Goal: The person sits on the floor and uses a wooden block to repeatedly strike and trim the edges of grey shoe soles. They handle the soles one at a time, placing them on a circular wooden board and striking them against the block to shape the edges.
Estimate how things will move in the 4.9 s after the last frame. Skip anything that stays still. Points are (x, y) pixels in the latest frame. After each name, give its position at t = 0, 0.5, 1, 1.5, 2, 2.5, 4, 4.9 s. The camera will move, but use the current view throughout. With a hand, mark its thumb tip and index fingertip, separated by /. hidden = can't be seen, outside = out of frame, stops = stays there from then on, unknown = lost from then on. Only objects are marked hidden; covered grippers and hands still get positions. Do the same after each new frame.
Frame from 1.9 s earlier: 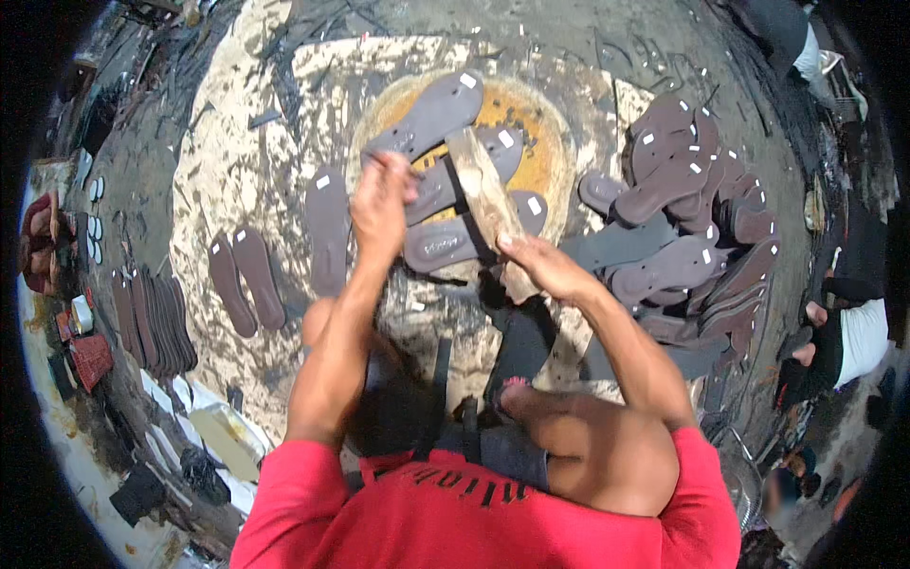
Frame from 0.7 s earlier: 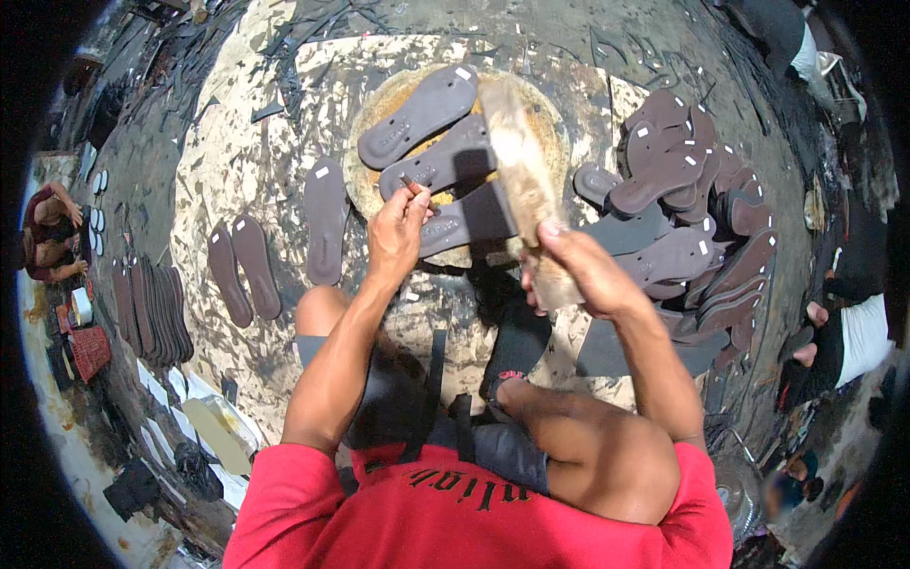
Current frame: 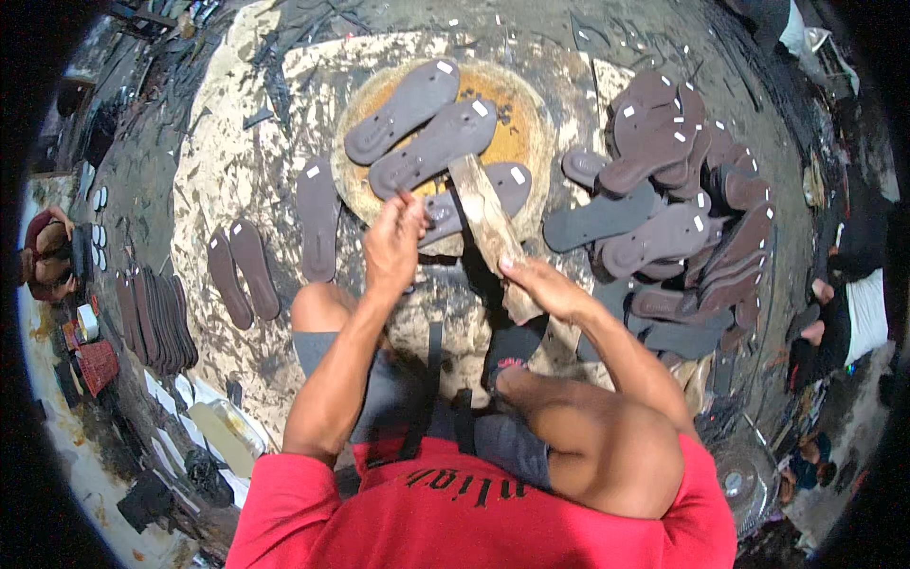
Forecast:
wooden block mallet: (492, 235) (702, 173) (495, 234) (579, 160) (536, 155) (549, 148) (536, 163) (536, 214)
small metal hole punch: (409, 202) (424, 206) (383, 208) (523, 250) (491, 240) (516, 225) (512, 257) (477, 150)
grey shoe sole: (407, 110) (407, 110) (407, 110) (407, 110) (469, 95) hidden hidden hidden
grey shoe sole: (435, 145) (435, 145) (435, 145) (456, 137) (480, 93) hidden hidden hidden
grey shoe sole: (455, 208) (455, 208) (455, 208) (474, 159) (483, 97) hidden hidden hidden
grey shoe sole: (317, 218) (317, 218) (317, 218) (317, 218) (317, 218) (312, 207) (396, 114) (396, 114)
grey shoe sole: (227, 279) (227, 279) (227, 279) (227, 279) (227, 279) (227, 279) (474, 192) (468, 208)
left hand: (416, 199)/(416, 200) (433, 222)/(427, 214) (408, 211)/(409, 215) (430, 212)/(435, 161) (477, 159)/(453, 91) (325, 248)/(289, 214) (481, 258)/(475, 216) (488, 156)/(480, 158)
right hand: (508, 263)/(496, 279) (666, 215)/(588, 224) (506, 268)/(507, 277) (546, 217)/(547, 206) (517, 201)/(515, 200) (536, 190)/(531, 191) (523, 220)/(536, 212) (539, 241)/(525, 254)

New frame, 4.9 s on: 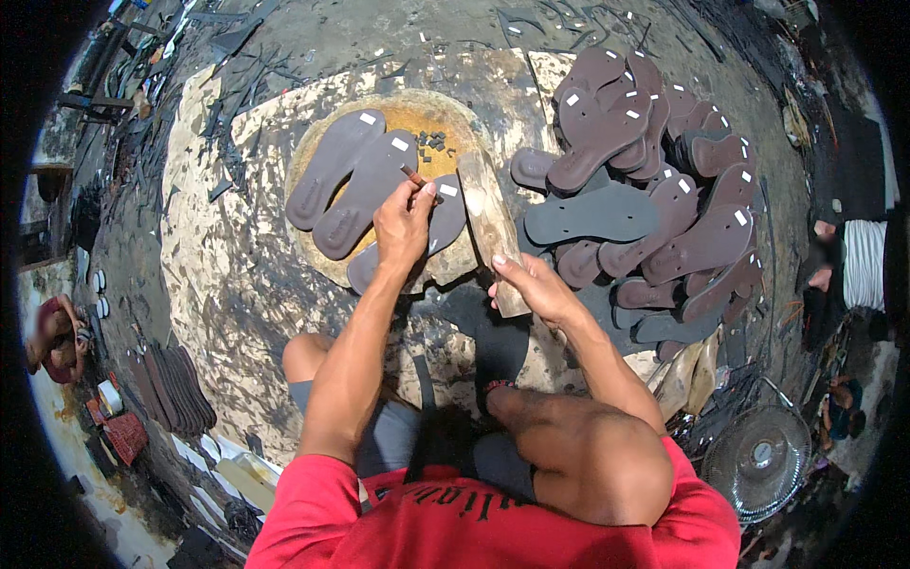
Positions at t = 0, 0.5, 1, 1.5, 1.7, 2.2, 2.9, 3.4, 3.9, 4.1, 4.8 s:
wooden block mallet: (493, 232) (475, 210) (489, 208) (507, 186) (498, 157) (628, 200) (454, 190) (369, 130) (414, 153) (389, 134) (376, 186)
small metal hole punch: (419, 182) (446, 192) (363, 171) (376, 154) (382, 153) (404, 155) (340, 130) (309, 158) (281, 188) (291, 184) (270, 198)
left hand: (430, 186)/(425, 188) (440, 206)/(436, 195) (372, 170)/(366, 175) (384, 149)/(389, 156) (394, 154)/(392, 157) (405, 172)/(401, 164) (347, 128)/(351, 134) (364, 146)/(362, 135) (280, 176)/(291, 175) (292, 180)/(300, 182) (284, 187)/(294, 188)
right hand: (498, 260)/(492, 273) (504, 258)/(515, 237) (501, 234)/(490, 255) (518, 214)/(499, 238) (513, 189)/(493, 211) (458, 192)/(473, 156) (468, 209)/(461, 234) (389, 156)/(409, 142) (426, 172)/(435, 196) (405, 147)/(414, 181) (390, 204)/(402, 220)

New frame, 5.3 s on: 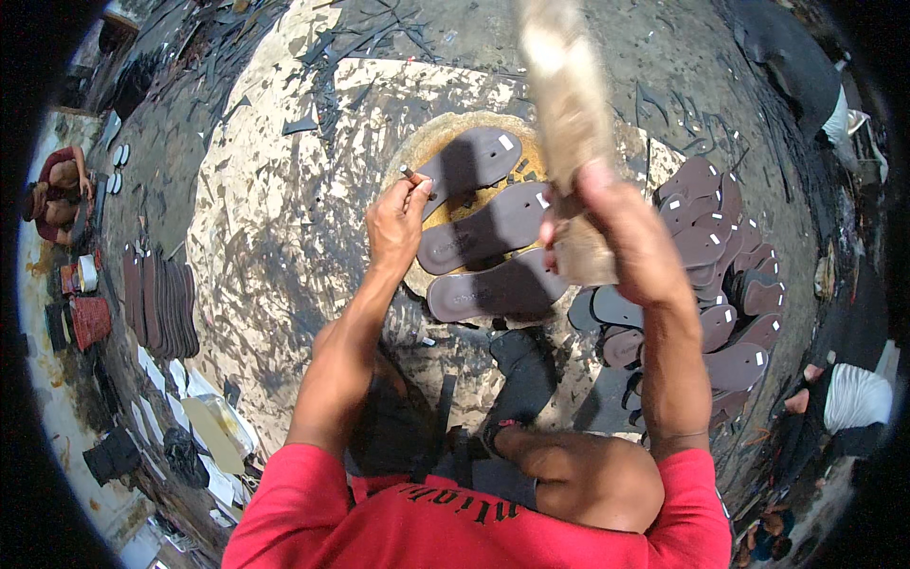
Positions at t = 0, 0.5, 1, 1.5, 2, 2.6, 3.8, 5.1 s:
wooden block mallet: (572, 135) (498, 218) (535, 229) (494, 249) (518, 277) (698, 417) (670, 291) (532, 328)
small metal hole punch: (412, 176) (429, 181) (432, 205) (438, 217) (443, 229) (468, 243) (471, 236) hidden
left hand: (426, 186)/(422, 185) (428, 190)/(426, 180) (443, 210)/(444, 212) (457, 235)/(454, 221) (457, 237)/(456, 235) (465, 255)/(464, 245) (483, 256)/(479, 252) (497, 285)/(496, 269)
right hand: (586, 166)/(545, 203) (510, 241)/(506, 260) (548, 251)/(525, 276) (507, 303)/(511, 297) (526, 300)/(512, 312) (564, 361)/(554, 302) (667, 321)/(619, 298) (539, 361)/(540, 344)

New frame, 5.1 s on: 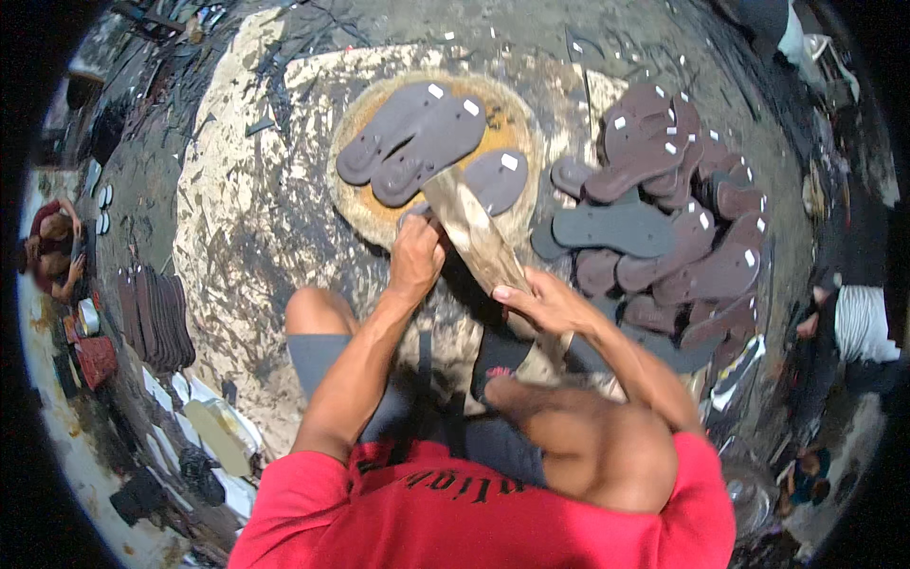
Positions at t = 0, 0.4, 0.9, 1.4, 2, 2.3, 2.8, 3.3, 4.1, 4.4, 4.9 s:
wooden block mallet: (481, 249) (495, 205) (542, 185) (498, 178) (509, 153) (486, 137) (454, 139) stops
grey shoe sole: (390, 131) (390, 131) (390, 131) (453, 93) hidden hidden hidden hidden hidden hidden hidden
grey shoe sole: (429, 148) (429, 148) (439, 137) (475, 103) hidden hidden hidden hidden hidden hidden hidden
grey shoe sole: (476, 192) (476, 192) (455, 144) (503, 115) hidden hidden hidden hidden hidden hidden hidden
stack of grey-brown shoe soles: (155, 317) (155, 317) (155, 317) (155, 317) (155, 317) (155, 317) (155, 317) (160, 318) (164, 307) (173, 294) (235, 246)
left hand: (448, 223)/(444, 208) (476, 267)/(474, 250) (427, 200)/(424, 149) (461, 172)/(449, 99) (296, 288)/(282, 272) (218, 344)/(213, 337) (133, 366)/(142, 365) (133, 349)/(152, 349) (140, 320)/(145, 325) (148, 311)/(151, 314) (196, 245)/(165, 244)
right hand: (496, 283)/(501, 274) (497, 270)/(498, 248) (520, 223)/(529, 205) (482, 204)/(496, 199) (509, 199)/(518, 182) (514, 178)/(524, 132) (234, 261)/(242, 252) (183, 281)/(201, 283) (171, 290)/(201, 278) (188, 266)/(204, 266) (283, 191)/(299, 138)

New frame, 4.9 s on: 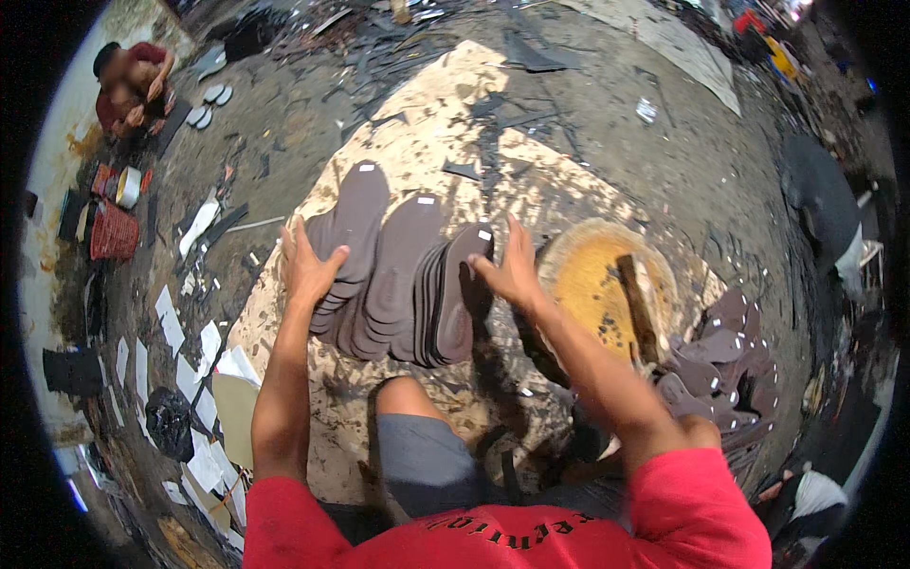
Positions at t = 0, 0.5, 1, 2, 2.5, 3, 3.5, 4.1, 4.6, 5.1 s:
wooden block mallet: (643, 309) (639, 299) (637, 430) (634, 443) (634, 443) (653, 435) (675, 396) (772, 399) (651, 388) (689, 373)
small metal hole punch: hidden hidden (616, 351) (665, 373) (587, 340) (613, 402) (625, 335) (633, 343) (609, 312) (621, 287)
grey shoe sole: hidden hidden (372, 232) (596, 266) stops
left hand: (356, 245)/(310, 214) (412, 290)/(382, 244) (374, 291)/(357, 236) (594, 382)/(606, 357) (607, 346)/(603, 342) (620, 388)/(618, 381) (636, 344)/(631, 340) (637, 357)/(635, 351) (630, 317)/(625, 319) (632, 297)/(624, 294)
right hand: (478, 256)/(512, 218) (623, 324)/(643, 287) (614, 449)/(642, 431) (665, 389)/(662, 373) (628, 437)/(636, 429) (635, 462)/(627, 445) (665, 412)/(650, 407) (744, 426)/(736, 396) (643, 403)/(626, 404) (679, 391)/(661, 391)

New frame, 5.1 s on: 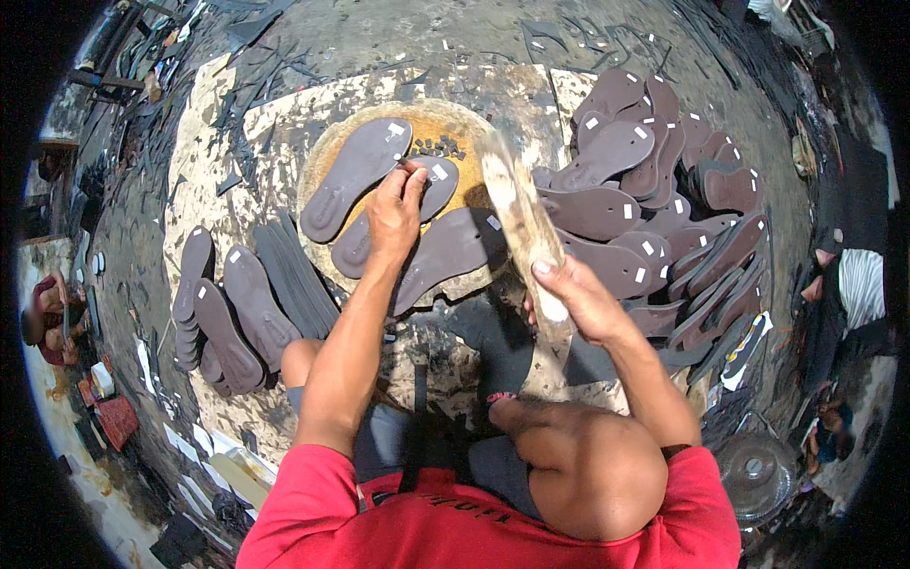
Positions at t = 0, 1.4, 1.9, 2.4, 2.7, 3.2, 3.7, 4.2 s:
wooden block mallet: (525, 230) outside (427, 171) (382, 20) (378, 179) (384, 175) (405, 189) (409, 166)
small metal hole punch: (411, 169) (377, 137) (305, 169) (309, 183) (314, 189) (323, 199) (346, 189) (346, 220)
left hand: (421, 173)/(417, 175) (385, 147)/(383, 142) (304, 165)/(315, 164) (321, 189)/(322, 189) (335, 193)/(327, 183) (333, 200)/(337, 199) (340, 198)/(339, 193) (352, 218)/(359, 217)
right hand: (535, 259)/(522, 265) (505, 59)/(485, 50) (443, 186)/(450, 207) (397, 77)/(394, 70) (393, 214)/(404, 223) (409, 195)/(414, 214) (429, 226)/(440, 237) (451, 203)/(457, 230)

